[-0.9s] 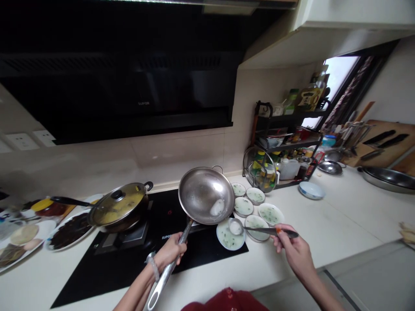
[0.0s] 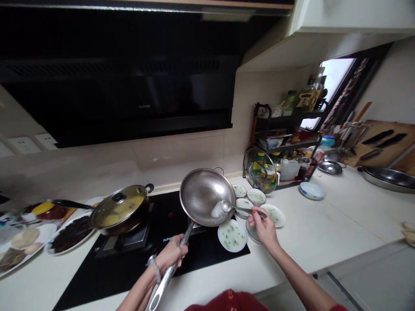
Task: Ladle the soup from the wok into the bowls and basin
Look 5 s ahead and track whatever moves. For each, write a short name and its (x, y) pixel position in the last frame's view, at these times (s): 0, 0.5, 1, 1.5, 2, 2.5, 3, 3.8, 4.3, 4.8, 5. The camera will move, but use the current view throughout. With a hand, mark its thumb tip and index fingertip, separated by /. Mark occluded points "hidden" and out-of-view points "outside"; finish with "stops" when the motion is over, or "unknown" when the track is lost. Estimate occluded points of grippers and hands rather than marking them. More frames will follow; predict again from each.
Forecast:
long-handled steel ladle: (244, 210) (237, 210) (242, 212) (262, 228) (260, 245) (239, 211) (237, 216) (262, 222) (261, 243) (261, 226) (245, 214)
right hand: (255, 211)/(252, 209) (247, 208)/(246, 207) (253, 208)/(254, 208) (279, 227)/(278, 225) (276, 263)/(268, 253) (246, 215)/(241, 211) (248, 211)/(248, 213) (277, 220)/(277, 219) (275, 257)/(267, 247) (278, 227)/(276, 225) (257, 215)/(255, 213)

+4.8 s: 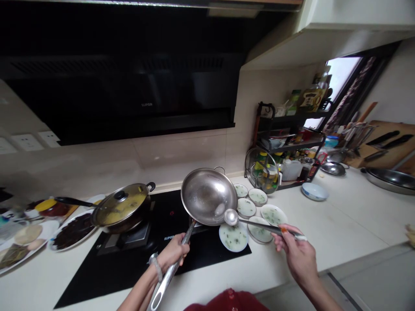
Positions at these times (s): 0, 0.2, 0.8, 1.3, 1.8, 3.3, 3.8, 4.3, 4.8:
long-handled steel ladle: (263, 226) (247, 214) (235, 214) (240, 214) (263, 221) (261, 245) (262, 248) (258, 247) (264, 234)
left hand: (189, 251)/(189, 244) (190, 250)/(189, 244) (190, 250)/(189, 244) (188, 250)/(188, 243) (186, 246)/(186, 241) (170, 225)/(174, 230) (166, 224)/(170, 228) (161, 228)/(164, 233) (190, 259)/(198, 262)
right hand: (282, 228)/(279, 226) (260, 216)/(257, 213) (246, 210)/(246, 211) (253, 210)/(254, 211) (279, 221)/(281, 220) (277, 253)/(279, 249) (279, 255)/(284, 255) (277, 249)/(279, 249) (283, 232)/(280, 232)

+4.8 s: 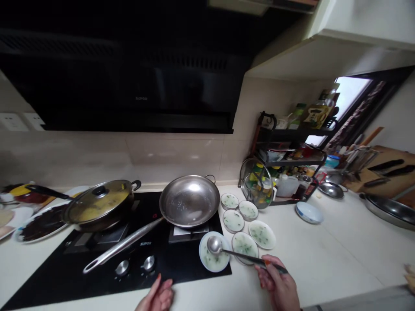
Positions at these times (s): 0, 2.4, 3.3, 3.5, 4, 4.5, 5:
long-handled steel ladle: (245, 257) hidden (259, 251) (260, 244) (253, 209) (233, 206) (230, 215)
large blue-patterned white bowl: (214, 252) (214, 251) (213, 256) (209, 255) (191, 220) (180, 202) (178, 201)
left hand: (161, 273)/(170, 278) (203, 249)/(209, 251) (199, 254)/(204, 254) (194, 252)/(200, 251) (176, 217)/(184, 217) (169, 199)/(174, 201) (169, 197)/(173, 200)

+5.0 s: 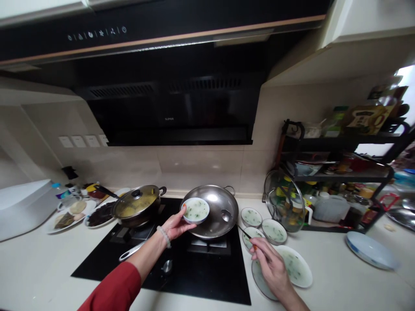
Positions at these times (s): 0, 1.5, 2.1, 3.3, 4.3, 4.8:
long-handled steel ladle: (245, 233) (249, 229) (248, 232) (225, 223) (222, 231) (240, 217)
large blue-patterned white bowl: (195, 211) (202, 201) (207, 207) (203, 206) (184, 206) (216, 277)
left hand: (187, 206)/(191, 209) (203, 208)/(200, 192) (201, 221)/(206, 199) (202, 213)/(200, 193) (182, 203)/(179, 199) (205, 266)/(212, 273)
right hand: (258, 251)/(249, 242) (262, 242)/(256, 236) (262, 246)/(256, 238) (234, 233)/(226, 227) (233, 237)/(228, 233) (255, 222)/(254, 219)

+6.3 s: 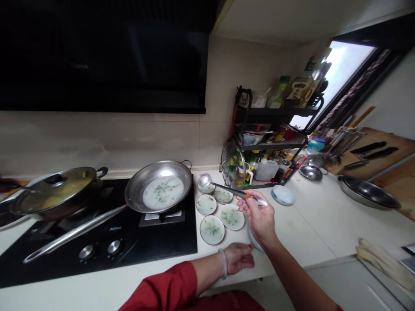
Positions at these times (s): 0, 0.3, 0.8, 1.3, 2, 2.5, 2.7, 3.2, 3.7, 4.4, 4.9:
long-handled steel ladle: (232, 191) (225, 189) (220, 188) (215, 187) (194, 186) (184, 190) (185, 188) (181, 188) (178, 193) stops
small brown-rimmed white bowl: (212, 230) (212, 230) (212, 230) (205, 232) (152, 205) (135, 194) (133, 196) (128, 198) (132, 195) (139, 190) (141, 183)
right hand: (248, 195)/(247, 191) (239, 193)/(240, 189) (236, 193)/(237, 189) (230, 191)/(231, 188) (205, 188)/(207, 185) (194, 191)/(198, 187) (193, 189)/(196, 185) (188, 189)/(193, 184) (186, 192)/(189, 189) (186, 192)/(188, 190) (186, 194)/(185, 192)

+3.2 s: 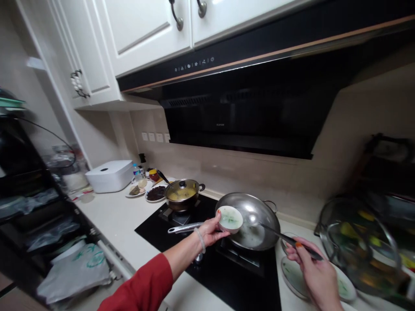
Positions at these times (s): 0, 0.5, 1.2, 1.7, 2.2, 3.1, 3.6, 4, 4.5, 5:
long-handled steel ladle: (283, 236) (279, 240) (276, 241) (278, 242) (275, 240) (275, 243) (277, 244) (278, 245) (277, 248) (281, 246)
small brown-rimmed white bowl: (230, 219) (231, 218) (234, 215) (235, 209) (244, 210) (232, 208) (247, 252) outside outside outside
left hand: (220, 211)/(225, 217) (222, 210)/(225, 215) (229, 207)/(229, 212) (237, 207)/(232, 202) (240, 222)/(246, 205) (224, 201)/(226, 208) (235, 238)/(240, 246) (284, 301)/outside outside (291, 271)/(289, 276)
right hand: (296, 243)/(297, 239) (294, 245)/(292, 243) (290, 244)/(288, 242) (286, 246)/(283, 243) (283, 251)/(273, 245) (284, 254)/(275, 248) (289, 251)/(283, 246) (287, 250)/(284, 247) (285, 253)/(281, 248) (292, 245)/(290, 244)

